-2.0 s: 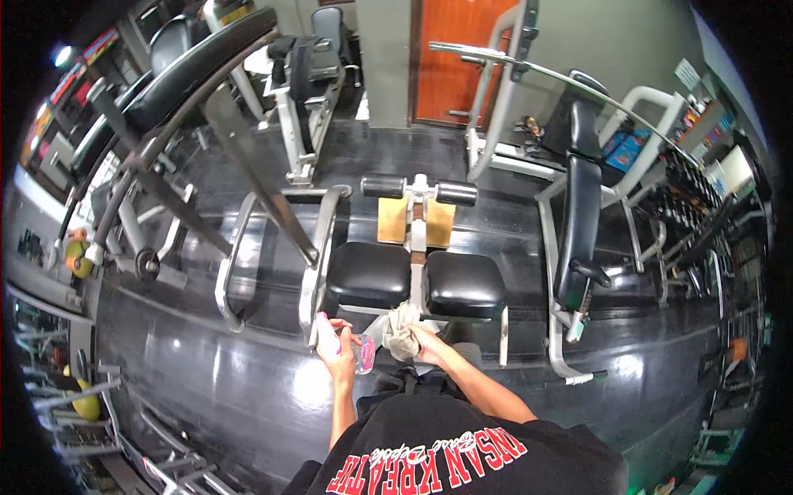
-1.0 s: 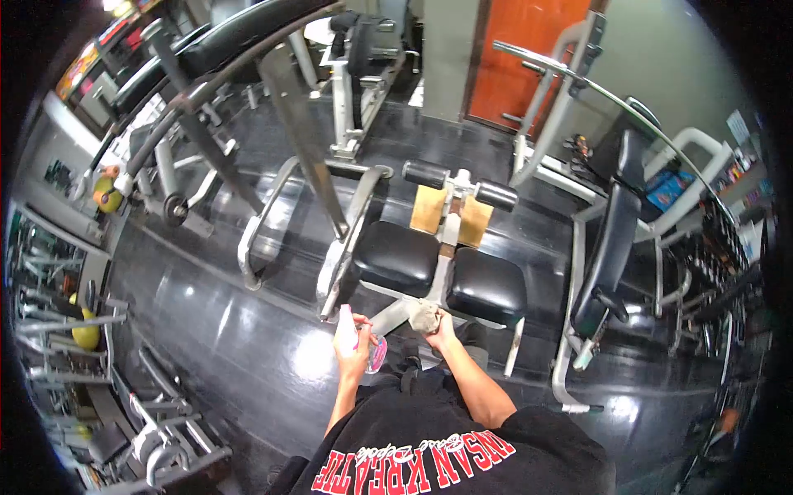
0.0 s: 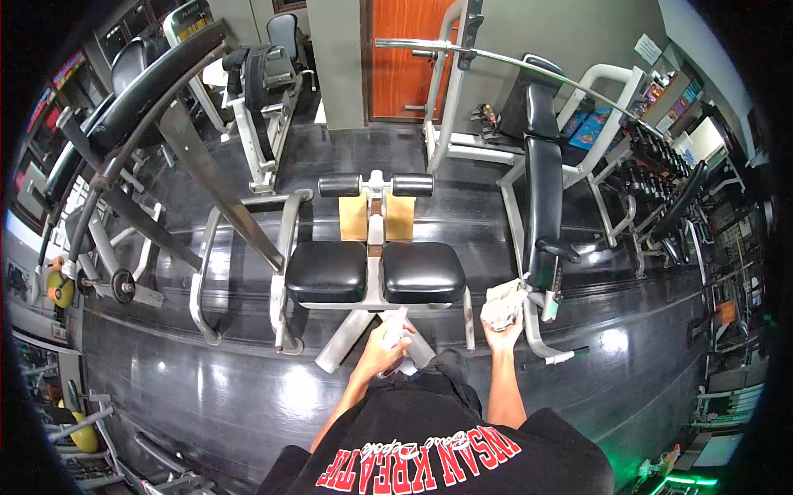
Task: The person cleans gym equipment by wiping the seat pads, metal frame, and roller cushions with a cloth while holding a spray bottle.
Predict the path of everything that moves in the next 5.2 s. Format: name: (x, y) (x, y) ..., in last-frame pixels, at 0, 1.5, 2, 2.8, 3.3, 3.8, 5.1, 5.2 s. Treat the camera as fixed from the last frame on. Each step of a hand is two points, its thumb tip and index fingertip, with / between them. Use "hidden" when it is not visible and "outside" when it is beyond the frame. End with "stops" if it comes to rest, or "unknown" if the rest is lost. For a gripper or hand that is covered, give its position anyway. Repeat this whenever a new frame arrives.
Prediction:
clear spray bottle with pink nozzle: (396, 343) (495, 349) (500, 353) (474, 382) (475, 376) (482, 386) stops
beige cleaning cloth: (502, 306) (531, 307) (480, 273) (469, 283) (474, 361) (460, 279) (461, 302) (460, 306)
left hand: (407, 336)/(406, 312) (500, 342)/(488, 339) (508, 345)/(496, 344) (480, 370)/(472, 372) (483, 367)/(475, 368) (487, 368)/(480, 368) (481, 367)/(474, 368) (479, 367)/(472, 369)
right hand: (523, 303)/(509, 293) (538, 293)/(525, 292) (481, 285)/(478, 281) (473, 276)/(467, 266) (483, 352)/(473, 351) (461, 294)/(455, 280) (462, 307)/(457, 305) (464, 317)/(459, 315)

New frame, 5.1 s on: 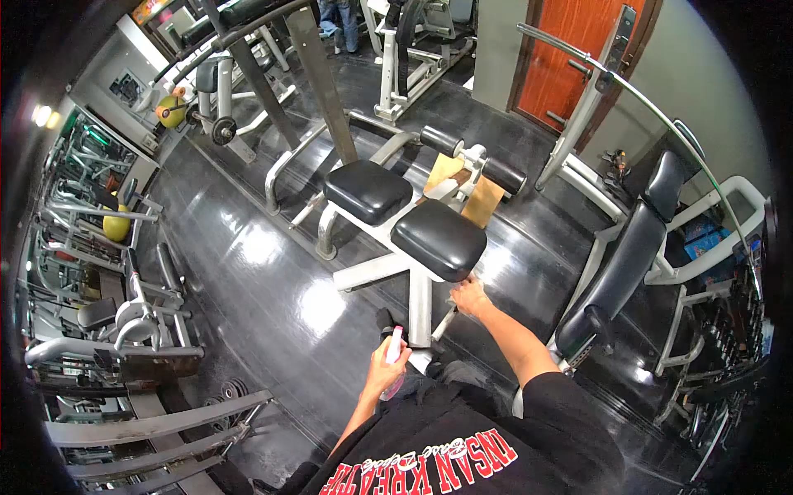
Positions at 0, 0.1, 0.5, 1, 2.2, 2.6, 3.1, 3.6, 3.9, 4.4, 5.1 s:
clear spray bottle with pink nozzle: (393, 364) (391, 363) (397, 353) (391, 355) (413, 360) (412, 365) (399, 366) (403, 366) (400, 365) (399, 366) (402, 357)
beige cleaning cloth: (461, 292) (457, 294) (416, 367) (482, 288) (455, 300) (445, 326) (444, 321) (478, 280) (424, 353) (473, 295) (438, 341)
left hand: (410, 346)/(405, 343) (408, 344)/(403, 341) (414, 336)/(408, 332) (406, 338)/(401, 334) (428, 343)/(424, 340) (427, 350)/(423, 346) (413, 349)/(409, 345) (417, 348)/(414, 346) (413, 348)/(410, 345) (410, 349)/(407, 344) (415, 342)/(413, 330)
right hand: (458, 297)/(457, 293) (453, 307)/(452, 303) (420, 371)/(417, 367) (493, 268)/(484, 269) (450, 317)/(448, 312) (460, 328)/(453, 319) (436, 341)/(431, 331) (482, 289)/(485, 274) (421, 347)/(421, 345) (478, 297)/(478, 285) (446, 340)/(434, 328)

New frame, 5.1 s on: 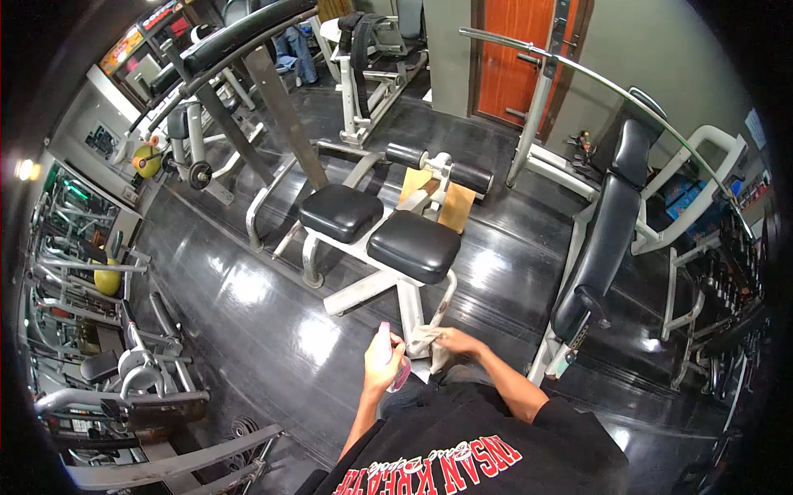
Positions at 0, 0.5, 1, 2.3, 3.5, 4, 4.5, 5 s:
clear spray bottle with pink nozzle: (392, 359) (402, 363) (400, 353) (321, 340) (404, 333) (492, 313) (482, 272) (465, 202)
beige cleaning cloth: (429, 343) (449, 284) (441, 334) (404, 308) (508, 352) (591, 339) (584, 269) (519, 179)
left hand: (401, 343)/(397, 332) (421, 359)/(406, 341) (408, 345)/(391, 323) (329, 332)/(323, 317) (419, 328)/(429, 312) (505, 301)/(509, 288) (488, 249)/(476, 235) (461, 181)/(456, 182)
right hand: (435, 340)/(423, 331) (445, 305)/(440, 286) (450, 316)/(442, 310) (414, 302)/(404, 298) (528, 355)/(514, 339) (607, 344)/(596, 329) (602, 265)/(586, 251) (534, 165)/(511, 168)

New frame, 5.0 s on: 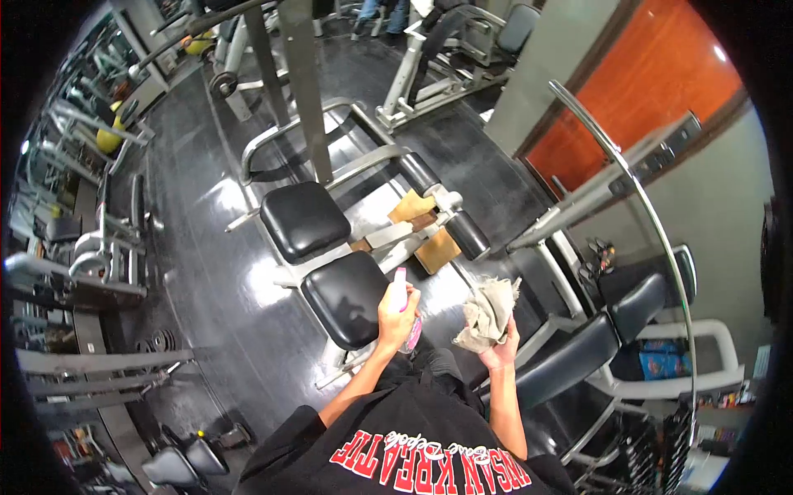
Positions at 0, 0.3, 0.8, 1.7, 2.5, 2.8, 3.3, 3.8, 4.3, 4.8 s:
clear spray bottle with pink nozzle: (405, 314) (395, 300) (399, 277) (363, 208) (333, 197) stops
beige cleaning cloth: (487, 313) (463, 282) (461, 245) (415, 212) (370, 225) (400, 215) (400, 219) (391, 221) (378, 221) (391, 218)
left hand: (417, 288)/(412, 284) (402, 271)/(397, 272) (396, 248)/(391, 252) (361, 193)/(353, 190) (327, 180)/(320, 179) stops
right hand: (513, 310)/(489, 294) (486, 269)/(461, 263) (475, 230)/(456, 232) (420, 200)/(409, 202) (383, 239)/(374, 229) (406, 225)/(402, 218) (403, 231)/(400, 223) (397, 236)/(388, 226) (389, 235)/(378, 227) (401, 231)/(390, 221)

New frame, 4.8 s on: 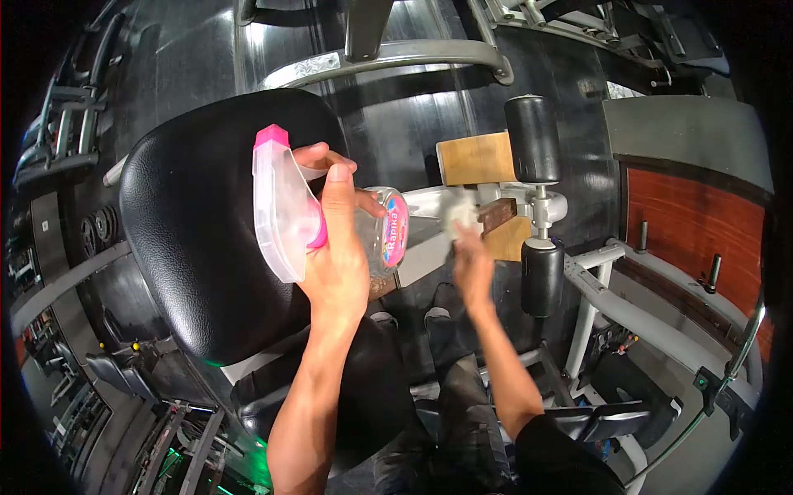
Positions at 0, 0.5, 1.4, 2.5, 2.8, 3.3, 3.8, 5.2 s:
clear spray bottle with pink nozzle: (338, 223) (361, 233) (410, 215) (444, 242) (421, 247) (404, 254) (385, 263) (410, 252)
beige cleaning cloth: (460, 213) (476, 218) (403, 248) (443, 253) (462, 243) (452, 246) (459, 240) (468, 231)
left hand: (332, 165)/(319, 142) (354, 179)/(335, 142) (444, 148)/(409, 108) (474, 175)/(460, 133) (447, 176)/(425, 135) unknown
right hand: (463, 247)/(455, 221) (471, 245)/(465, 226) (437, 280)/(419, 267) (429, 276)/(451, 244) (457, 253)/(470, 230) (457, 260)/(458, 235) (458, 256)/(461, 229) (464, 243)/(467, 219)

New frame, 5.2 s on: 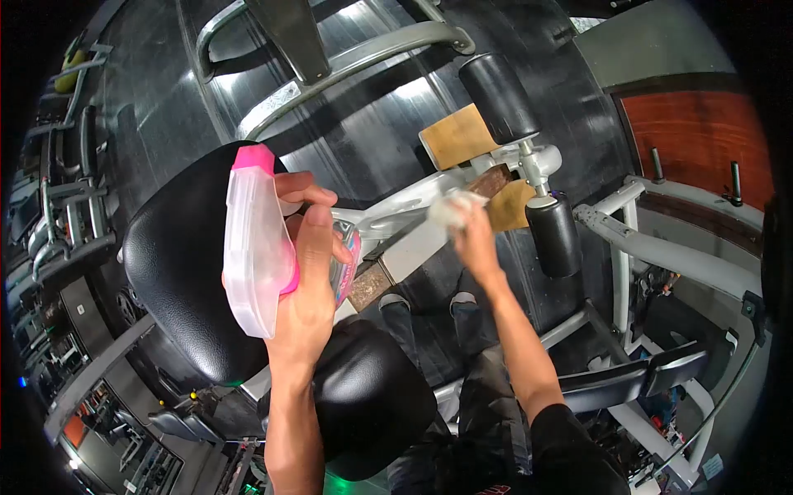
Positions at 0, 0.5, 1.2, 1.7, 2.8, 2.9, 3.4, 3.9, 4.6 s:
clear spray bottle with pink nozzle: (300, 257) (281, 254) (247, 245) (241, 247) (250, 250) (251, 248) (254, 247) (250, 239) (267, 230)
beige cleaning cloth: (454, 210) (454, 206) (451, 193) (452, 200) (436, 213) (394, 231) (393, 235) (386, 234) (434, 218)
left hand: (320, 200)/(309, 171) (302, 199)/(289, 172) (286, 202)/(264, 173) (280, 195)/(259, 170) (285, 194)/(261, 160) (285, 191)/(261, 160) (286, 197)/(265, 164) (280, 185)/(256, 156) (297, 176)/(278, 149)
right hand: (454, 223)/(448, 199) (456, 218)/(451, 196) (439, 189)/(458, 184) (436, 196)/(451, 185) (419, 208)/(438, 198) (376, 245)/(392, 226) (371, 246)/(387, 233) (369, 250)/(377, 227) (418, 218)/(429, 202)

